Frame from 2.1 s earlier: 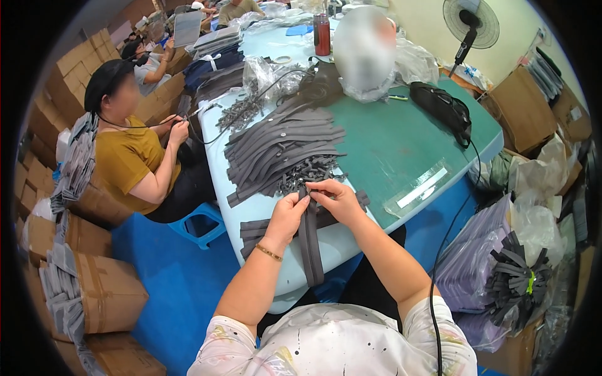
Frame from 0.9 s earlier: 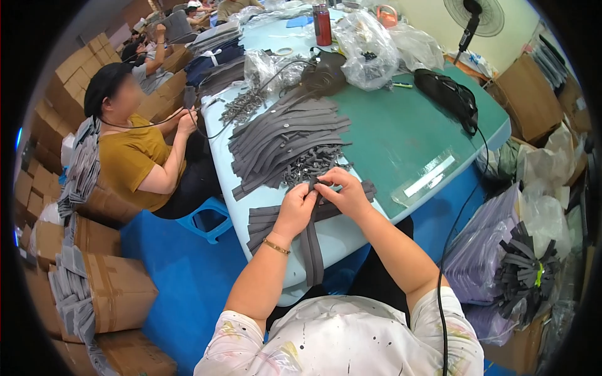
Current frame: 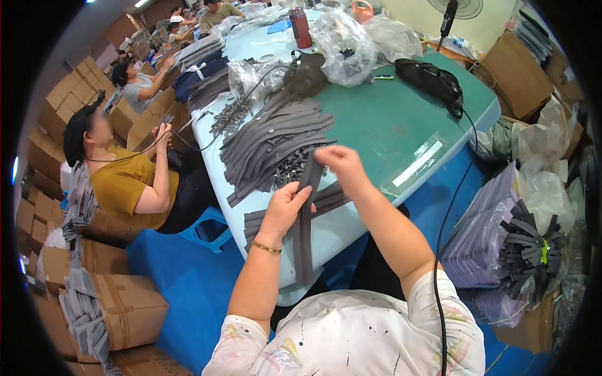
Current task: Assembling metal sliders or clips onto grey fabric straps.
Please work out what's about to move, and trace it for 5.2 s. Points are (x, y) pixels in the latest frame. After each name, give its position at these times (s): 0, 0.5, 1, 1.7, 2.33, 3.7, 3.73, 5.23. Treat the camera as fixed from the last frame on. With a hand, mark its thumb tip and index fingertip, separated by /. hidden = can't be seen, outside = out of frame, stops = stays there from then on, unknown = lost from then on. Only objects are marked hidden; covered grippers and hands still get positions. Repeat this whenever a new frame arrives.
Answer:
grey fabric zipper strap: (303, 216) (290, 142) hidden hidden hidden hidden hidden hidden
grey fabric zipper strap: hidden (304, 200) (294, 198) (327, 222) (315, 239) (304, 247) (304, 247) (313, 230)
small metal zipper slider: hidden hidden hidden hidden (314, 173) (304, 176) (304, 176) (289, 172)
left hand: (306, 186)/(309, 192) (282, 160)/(278, 156) (287, 221)/(291, 219) (298, 217)/(300, 215) (281, 182)/(290, 180) (305, 186)/(306, 182) (305, 186)/(307, 183) (285, 178)/(284, 168)
right hand: (318, 156)/(317, 157) (321, 145)/(321, 141) (317, 199)/(318, 192) (295, 206)/(289, 195) (312, 181)/(315, 178) (313, 178)/(308, 174) (313, 178)/(308, 174) (295, 175)/(292, 166)

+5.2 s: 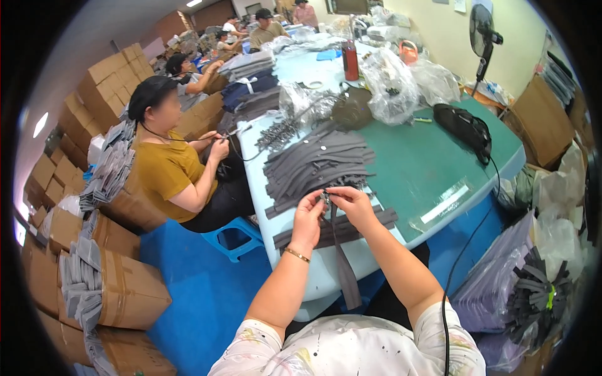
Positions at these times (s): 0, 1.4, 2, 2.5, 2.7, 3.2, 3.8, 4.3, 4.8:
left hand: (321, 201)/(321, 191) (323, 208)/(326, 201) (323, 208)/(326, 202) (322, 207)/(322, 203) (322, 209)/(322, 206) (323, 209)/(323, 206) (325, 209)/(324, 208) stops
right hand: (331, 199)/(329, 190) (330, 210)/(331, 208) (330, 210)/(334, 206) (330, 208)/(328, 194) stops

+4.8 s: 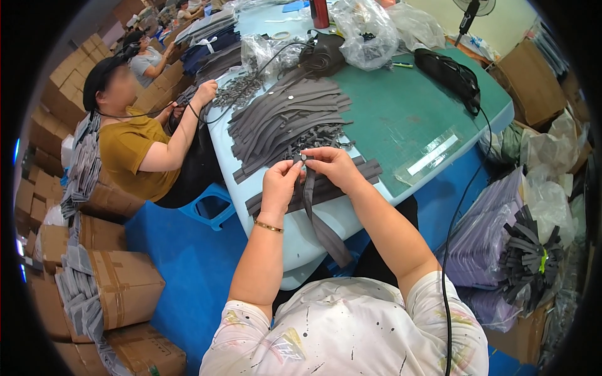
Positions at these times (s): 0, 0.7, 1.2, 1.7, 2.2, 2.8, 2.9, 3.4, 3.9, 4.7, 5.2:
left hand: (300, 163)/(303, 167) (300, 163)/(299, 166) (302, 165)/(303, 166) (303, 168)/(305, 164) (301, 165)/(305, 163) (303, 164)/(306, 166) (303, 165)/(306, 166) (303, 167)/(306, 167) (306, 167)/(309, 165) stops

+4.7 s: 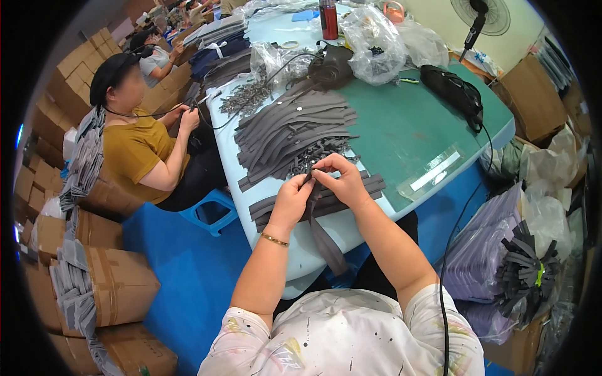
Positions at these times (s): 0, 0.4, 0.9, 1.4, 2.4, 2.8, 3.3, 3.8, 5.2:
grey fabric zipper strap: (315, 227) (312, 230) (307, 227) (311, 228) (310, 226) (312, 169) (290, 140) hidden hidden
grey fabric zipper strap: hidden hidden hidden hidden hidden (323, 186) (314, 192) (297, 202) (304, 203)
small metal zipper slider: (311, 172) (310, 171) (308, 166) (310, 169) (303, 167) (303, 149) (304, 128) stops
left hand: (313, 181)/(319, 183) (312, 179)/(317, 180) (309, 175)/(316, 177) (312, 177)/(318, 179) (300, 169)/(308, 176) (312, 178)/(313, 185) (279, 195)/(273, 186) (256, 183)/(247, 175) (296, 162)/(298, 164)
right hand: (316, 175)/(317, 169) (315, 173)/(317, 168) (312, 173)/(315, 167) (313, 172)/(317, 168) (309, 170)/(309, 166) (343, 119)/(340, 120) (305, 190)/(304, 184) (302, 206)/(307, 198) (314, 160)/(317, 158)

